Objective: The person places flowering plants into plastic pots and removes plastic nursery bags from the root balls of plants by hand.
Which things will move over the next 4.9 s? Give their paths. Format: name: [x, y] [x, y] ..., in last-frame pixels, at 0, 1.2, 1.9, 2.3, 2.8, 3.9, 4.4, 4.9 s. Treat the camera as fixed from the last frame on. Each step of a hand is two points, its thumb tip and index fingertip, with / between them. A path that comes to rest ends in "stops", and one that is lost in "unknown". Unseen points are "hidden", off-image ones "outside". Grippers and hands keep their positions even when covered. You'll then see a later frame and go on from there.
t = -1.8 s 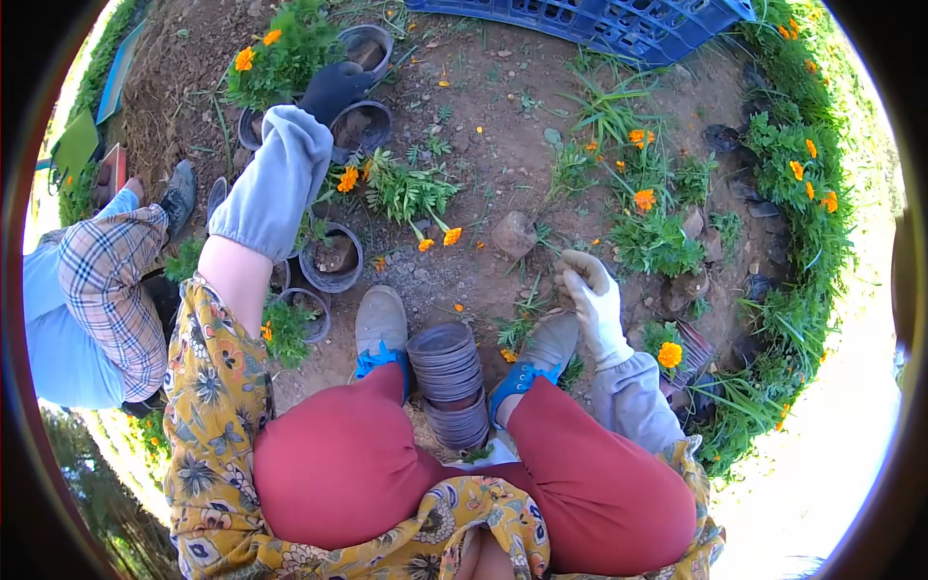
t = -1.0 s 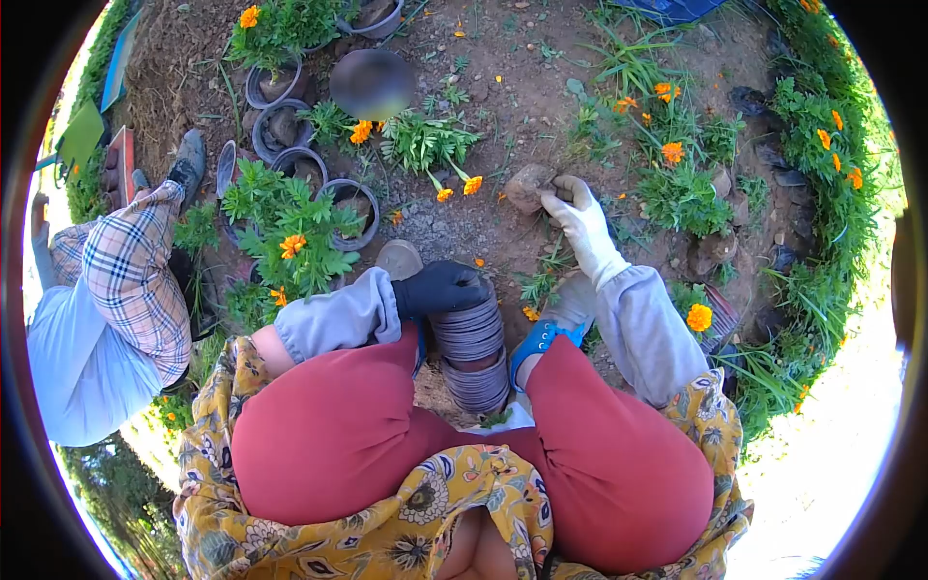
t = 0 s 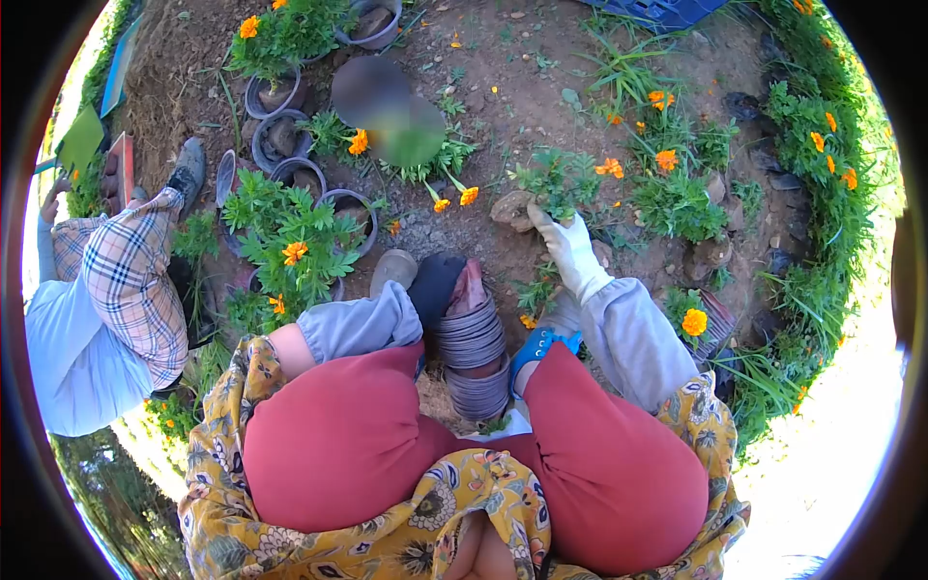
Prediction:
plastic flower pot: [465, 287] [527, 178] [422, 44] stops
marigold plant with root ball: [551, 188] [522, 126] [381, 28] stops
plastic flower pot: hidden [464, 306] [464, 306] [469, 304] [472, 304] [543, 218] [529, 212] [526, 139]
bushy marigold plant with root ball: [680, 207] [680, 207] [680, 207] [680, 207] [680, 207] [693, 201] [593, 201] [520, 68]
left hand: [465, 279]/[460, 274] [506, 218]/[513, 201] [490, 228]/[486, 228] [491, 305]/[481, 308] [493, 304]/[486, 306] [511, 229]/[517, 216] [496, 246]/[509, 234] [515, 183]/[522, 171]
right hand: [534, 210]/[534, 203] [602, 223]/[604, 201] [615, 249]/[612, 234] [595, 251]/[593, 235] [592, 254]/[589, 238] [716, 234]/[728, 226] [590, 226]/[577, 209] [610, 213]/[610, 192]

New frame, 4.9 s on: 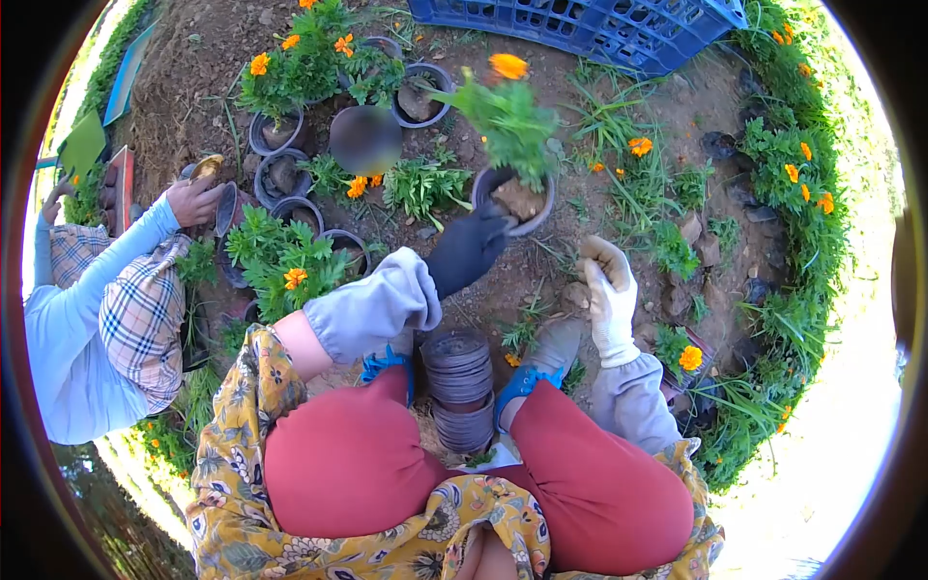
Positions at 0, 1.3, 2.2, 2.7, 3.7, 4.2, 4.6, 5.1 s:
plastic flower pot: [513, 199] [462, 146] stops
bushy marigold plant with root ball: [509, 133] [426, 98] stops
plastic flower pot: [454, 349] [465, 335] [525, 276] [511, 269] [245, 129] stops
marigold plant with one yellow-orange bloom: [673, 347] [673, 347] [628, 336] [522, 247] [229, 138] stops
plastic flower pot: hidden hidden [464, 342] [464, 342] [464, 342] [475, 354] [482, 363] [478, 356]
leafy plant with root ball: [674, 257] [674, 257] [674, 257] [674, 257] [686, 266] [686, 252] [715, 305] [686, 329]
left hand: [502, 240]/[508, 228] [462, 316]/[457, 323] [484, 308]/[498, 296] [482, 304]/[495, 290] [322, 171]/[316, 172] [489, 355]/[480, 345] [506, 349]/[493, 342] [473, 344]/[477, 333]
right hand: [588, 266]/[589, 247] [602, 338]/[599, 328] [598, 308]/[585, 297] [575, 299]/[575, 278] [669, 288]/[682, 279] [677, 254]/[689, 247] [687, 279]/[685, 270] [652, 302]/[650, 295]

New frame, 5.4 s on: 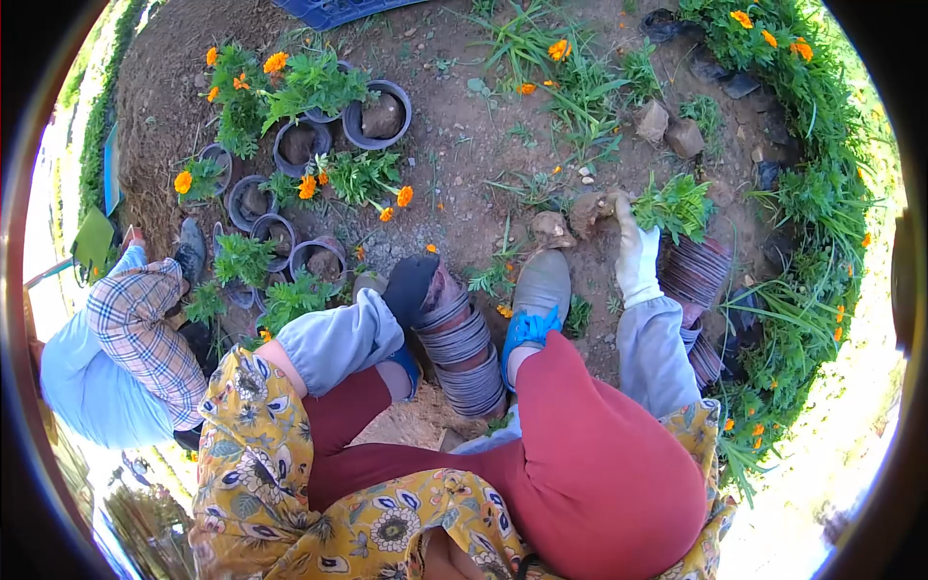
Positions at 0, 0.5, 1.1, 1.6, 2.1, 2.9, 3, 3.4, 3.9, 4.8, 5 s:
plastic flower pot: [436, 291] [520, 153] [494, 139] [178, 174] [152, 217] [86, 267] [86, 267] hidden hidden hidden hidden
leafy plant with root ball: [652, 209] [685, 186] [444, 126] [229, 181] [153, 234] hidden hidden hidden hidden hidden hidden
faded pink plastic pot: [214, 245] [214, 245] [214, 245] [214, 245] [214, 245] [213, 246] [223, 243] [182, 231] [293, 177] [477, 221] [475, 201]
left hand: [436, 274]/[432, 271] [493, 200]/[502, 187] [503, 192]/[508, 175] [319, 218]/[320, 193] [204, 215]/[203, 219] [218, 250]/[218, 253] [233, 258]/[230, 259] [196, 265]/[193, 251] [266, 207]/[289, 193] [429, 216]/[465, 222] [436, 201]/[465, 207]
right hand: [623, 204]/[615, 198] [649, 172]/[635, 161] [584, 173]/[583, 155] [592, 199]/[587, 189] [589, 213]/[584, 205] [588, 219]/[585, 213] [591, 218]/[588, 213] [596, 222]/[593, 214] [603, 222]/[600, 213] [515, 231]/[514, 198] [560, 211]/[560, 190]

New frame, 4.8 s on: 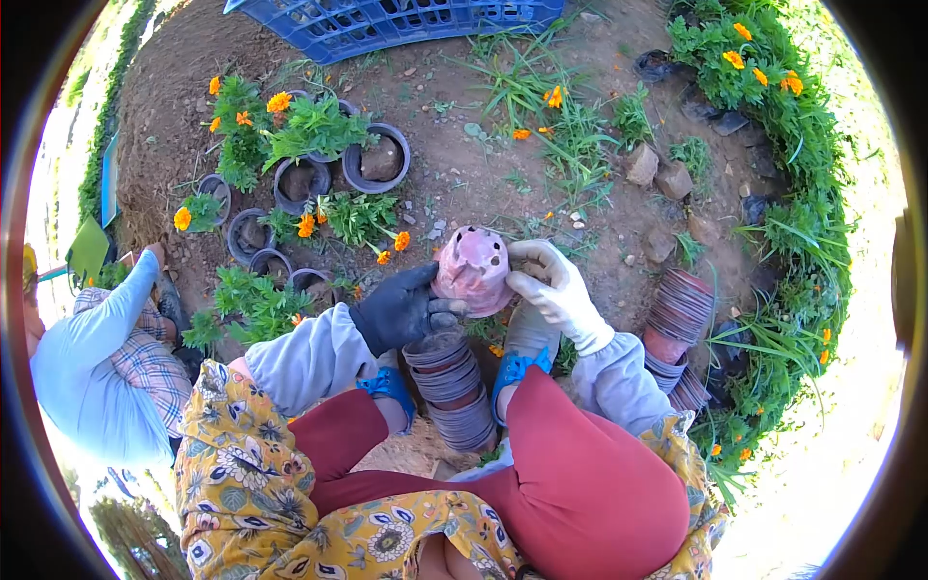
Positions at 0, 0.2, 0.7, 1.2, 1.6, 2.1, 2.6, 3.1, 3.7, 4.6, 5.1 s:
faded pink plastic pot: [473, 271] [470, 251] [508, 206] [506, 220] [461, 211] [194, 268] [215, 263] stops
marigold plant with orange blooms: [584, 142] [584, 142] [596, 163] [536, 191] [404, 173] [152, 290] [178, 300] [203, 309] stops
plastic flower pot: [434, 344] [434, 344] [434, 344] [434, 344] [434, 344] [434, 344] [434, 344] [439, 345] [436, 346] [514, 206] [448, 207]
leafy plant with root ball: [616, 186] [616, 186] [616, 186] [616, 186] [616, 186] [616, 186] [616, 186] [616, 186] [616, 186] [577, 149] [396, 193]
left hand: [427, 264]/[461, 271] [434, 252]/[461, 256] [489, 247]/[496, 227] [494, 253]/[504, 231] [434, 260]/[438, 244] [196, 286]/[194, 281] [211, 266]/[214, 269] [413, 363]/[417, 353] [419, 351]/[411, 347] [485, 244]/[498, 227] [421, 258]/[431, 241]
right hand: [509, 283]/[507, 249] [551, 262]/[551, 240] [636, 185]/[644, 172] [538, 229]/[540, 214] [561, 222]/[559, 207] [579, 250]/[576, 237] [592, 254]/[590, 244] [596, 261]/[592, 251] [647, 234]/[650, 220] [570, 203]/[567, 186] [560, 231]/[556, 219]

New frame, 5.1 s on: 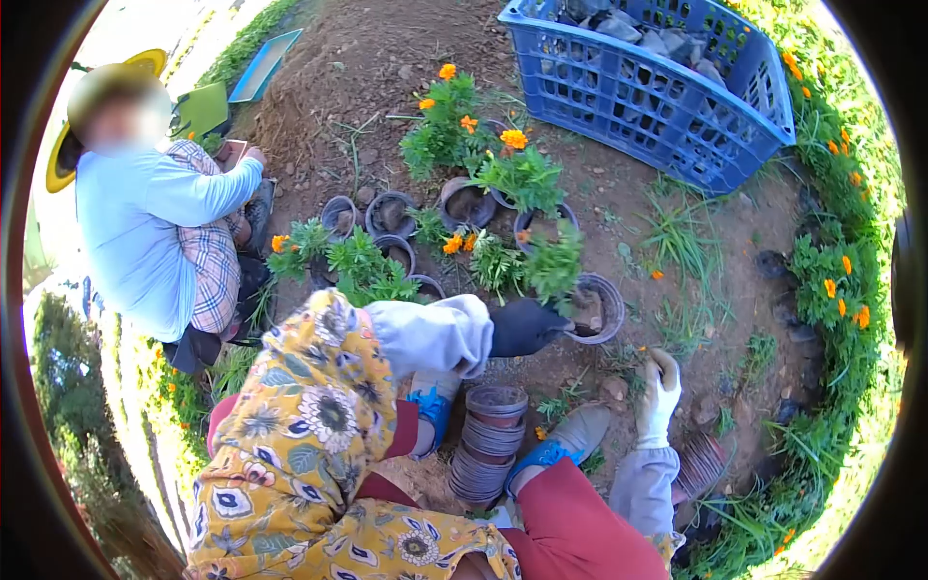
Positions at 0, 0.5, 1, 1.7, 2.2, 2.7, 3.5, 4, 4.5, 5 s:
plastic flower pot: [592, 307] [377, 158] [405, 185] [405, 185] [405, 185] [405, 185] [405, 185] [405, 185] hidden hidden
leafy plant with root ball: [563, 274] [341, 157] [367, 180] [367, 180] [367, 180] [367, 180] [367, 180] [367, 180] hidden hidden
plastic flower pot: [496, 400] [496, 400] [500, 398] [484, 406] [481, 389] [560, 341] [569, 329] [574, 316] [579, 316] [585, 334]
small seedling with root ball: [730, 418] [730, 418] [730, 418] [730, 418] [730, 418] [701, 372] [664, 498] [595, 517] hidden hidden
thin-stemmed seedling with root ball: [615, 381] [615, 381] [615, 381] [615, 381] [615, 381] [615, 381] [615, 381] [615, 381] [615, 381] [645, 383]
left hand: [550, 333]/[564, 325] [374, 184]/[374, 181] [517, 383]/[510, 377] [516, 394]/[511, 392] [498, 394]/[502, 384] [564, 340]/[558, 334] [556, 370]/[562, 359] [562, 355]/[569, 342] [566, 354]/[579, 339] [596, 360]/[597, 346]
right hand: [652, 366]/[654, 357] [648, 389]/[648, 379] [649, 396]/[650, 387] [652, 410]/[659, 401] [701, 406]/[723, 414] [694, 390]/[712, 385] [647, 519]/[661, 502] [575, 540]/[576, 530] [610, 455]/[627, 437] [636, 405]/[639, 386]

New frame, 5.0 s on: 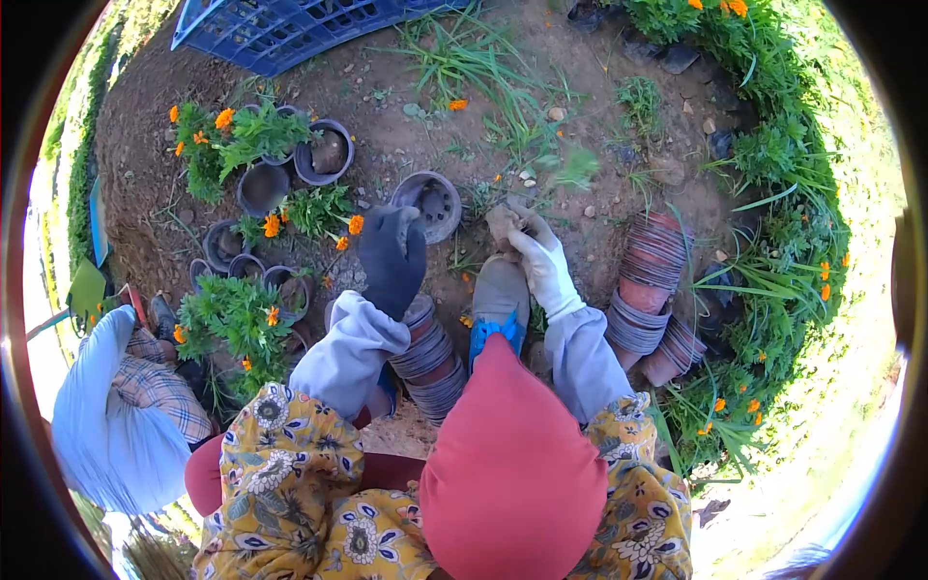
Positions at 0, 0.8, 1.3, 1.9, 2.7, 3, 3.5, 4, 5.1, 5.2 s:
small seedling with root ball: hidden hidden hidden hidden hidden hidden [557, 346] [538, 320] [531, 240] [544, 226]
thin-stemmed seedling with root ball: [525, 207] [450, 328] [450, 317] [423, 278] [414, 238] stops
left hand: [418, 225]/[410, 212] [456, 254]/[456, 230] [461, 244]/[470, 230] [467, 247]/[479, 241] [423, 191]/[423, 178] [431, 180]/[434, 171] [538, 309]/[545, 282] [525, 276]/[526, 267] [490, 237]/[503, 235] [487, 232]/[503, 235]
right hand: [511, 235]/[511, 215] [472, 265]/[466, 255] [498, 244]/[472, 244] [506, 271]/[495, 259] [621, 387]/[627, 382] [571, 390]/[590, 364] [580, 304]/[558, 309] [535, 270]/[534, 266] [529, 239]/[525, 211] [531, 235]/[527, 214]

